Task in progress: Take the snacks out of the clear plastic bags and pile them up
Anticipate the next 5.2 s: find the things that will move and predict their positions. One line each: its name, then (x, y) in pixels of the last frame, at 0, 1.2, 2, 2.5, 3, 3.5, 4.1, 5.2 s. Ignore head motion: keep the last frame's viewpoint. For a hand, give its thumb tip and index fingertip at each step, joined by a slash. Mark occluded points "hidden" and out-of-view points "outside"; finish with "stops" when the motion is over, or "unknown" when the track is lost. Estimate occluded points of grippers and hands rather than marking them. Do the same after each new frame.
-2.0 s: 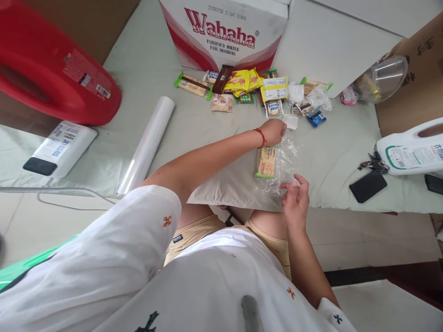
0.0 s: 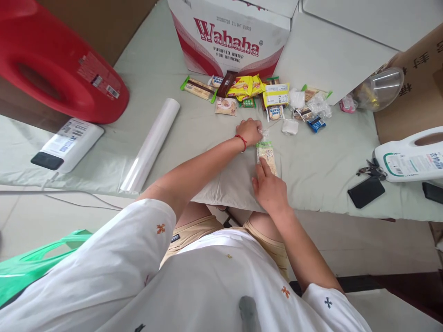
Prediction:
clear plastic wrap sheet: (267, 153) (268, 179) (269, 167) (268, 167) (270, 166) (267, 167) stops
left hand: (260, 136)/(259, 133) (270, 163)/(275, 148) (270, 166)/(274, 165) (266, 161)/(276, 159) (266, 161)/(273, 162) (266, 159)/(270, 154) (261, 153)/(259, 152) (263, 152)/(262, 152)
right hand: (255, 178)/(253, 168) (278, 193)/(273, 184) (269, 166)/(272, 165) (276, 163)/(275, 164) (276, 166)/(278, 171) (271, 165)/(269, 150) (274, 157)/(272, 157) (273, 159)/(271, 152)

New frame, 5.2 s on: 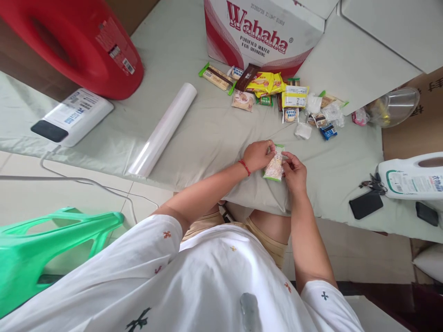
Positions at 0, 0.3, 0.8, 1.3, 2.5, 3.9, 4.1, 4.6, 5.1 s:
green-edged cracker packet: (275, 163) (274, 163) (276, 164) (276, 163) (283, 141) (255, 163) (269, 156) (273, 162) (361, 148)
clear plastic wrap sheet: (276, 165) (277, 165) (278, 168) (275, 163) (284, 141) (254, 165) (267, 159) (274, 164) (361, 147)
left hand: (275, 153)/(273, 153) (273, 153)/(273, 153) (273, 154)/(273, 153) (275, 163)/(276, 155) (281, 146)/(283, 141) (265, 126)/(271, 133) (257, 116)/(272, 122) (273, 138)/(279, 138) (269, 147)/(265, 125)
right hand: (284, 161)/(282, 154) (289, 167)/(283, 153) (286, 170)/(286, 163) (278, 160)/(283, 163) unknown

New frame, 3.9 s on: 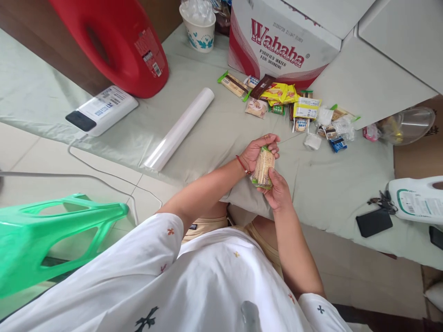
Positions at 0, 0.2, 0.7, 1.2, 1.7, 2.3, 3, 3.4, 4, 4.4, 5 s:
green-edged cracker packet: (263, 168) (277, 162) (281, 169) (371, 163) (377, 146) (384, 124) stops
clear plastic wrap sheet: (263, 170) (276, 164) (283, 171) (372, 162) (378, 145) (387, 120) (387, 120) hidden hidden hidden hidden
white paper bowl with blue pattern: (199, 30) (199, 30) (199, 30) (199, 30) (199, 30) (204, 24) (250, 55) (338, 169) (360, 111) (373, 98) (315, 169)
crumpled clear plastic bag: hidden hidden hidden hidden hidden hidden hidden (335, 161) (334, 126) (334, 110) (315, 131)
left hand: (276, 133)/(282, 140) (270, 123)/(283, 130) (284, 145)/(289, 145) (278, 153)/(276, 132) (284, 148)/(272, 140) (203, 38)/(200, 22) (240, 73)/(245, 72) (321, 172)/(327, 178) (282, 159)/(284, 158) (278, 161)/(283, 162) (297, 163)/(298, 151)
right hand: (270, 168)/(263, 168) (281, 165)/(276, 163) (284, 175)/(283, 175) (378, 160)/(379, 161) (357, 149)/(358, 151) (320, 185)/(317, 183) (323, 179)/(321, 177) (355, 182)/(324, 163) (347, 113)/(387, 100) (354, 109)/(407, 82) (328, 161)/(308, 157)

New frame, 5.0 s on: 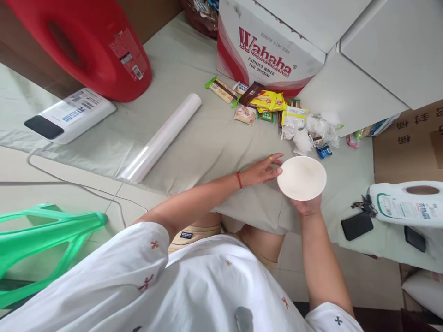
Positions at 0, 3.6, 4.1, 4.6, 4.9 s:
pink translucent plastic bowl: (202, 18) (202, 18) (199, 8) (190, 34) (183, 43)
bunch of assorted snack packets: (206, 6) (206, 6) outside (188, 14) (180, 21)
left hand: (285, 173)/(286, 159) (199, 42)/(201, 38) (208, 40)/(205, 24) (202, 52)/(196, 49) (192, 59)/(183, 61)
right hand: (314, 170)/(295, 165) (304, 204)/(304, 194) unknown

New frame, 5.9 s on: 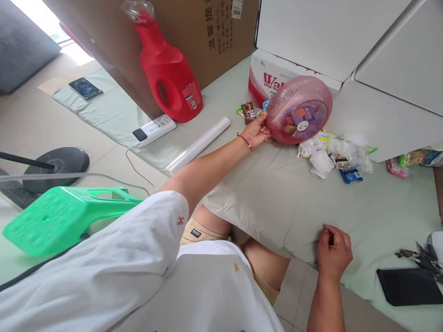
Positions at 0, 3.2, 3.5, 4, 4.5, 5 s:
pink translucent plastic bowl: (299, 111) (427, 176) (421, 174) stops
bunch of assorted snack packets: (284, 114) (281, 129) stops
crumpled clear plastic bag: (320, 162) (320, 162) (320, 162) (348, 165) (310, 171) (302, 166)
left hand: (268, 111)/(264, 117) (298, 204)/(304, 203) (303, 203)/(306, 197) (307, 188)/(302, 185) (303, 170)/(297, 176) (299, 167)/(298, 168)
right hand: (328, 232)/(323, 227) (410, 192)/(438, 188) (384, 188)/(383, 183) (358, 173)/(364, 177) (311, 184)/(318, 192) (344, 154)/(351, 154)

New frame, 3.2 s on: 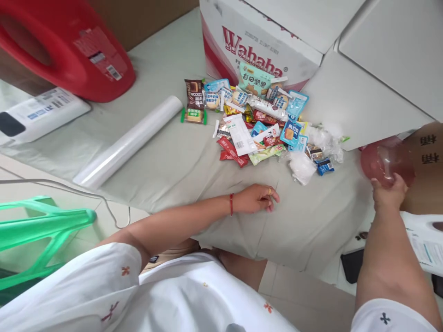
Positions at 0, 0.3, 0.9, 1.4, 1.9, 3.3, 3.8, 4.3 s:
crumpled clear plastic bag: (301, 165) (301, 165) (318, 162) (274, 175) (270, 166) (274, 179) (309, 139) (302, 131)
crumpled clear plastic bag: (327, 139) (327, 139) (327, 139) (327, 139) (327, 139) (337, 141) (355, 164) (263, 178)
left hand: (272, 207)/(278, 205) (277, 208)/(280, 199) (280, 192)/(275, 186) (277, 172)/(270, 177) (272, 167)/(271, 167) (274, 171)/(265, 176) (314, 141)/(307, 152) (260, 174)/(253, 174)
right hand: (371, 178)/(393, 173) (353, 180)/(352, 174) (334, 170)/(339, 174) (285, 190)/(293, 195) (320, 148)/(328, 147) (334, 151)/(343, 147) (349, 174)/(357, 185) (272, 179)/(273, 177)

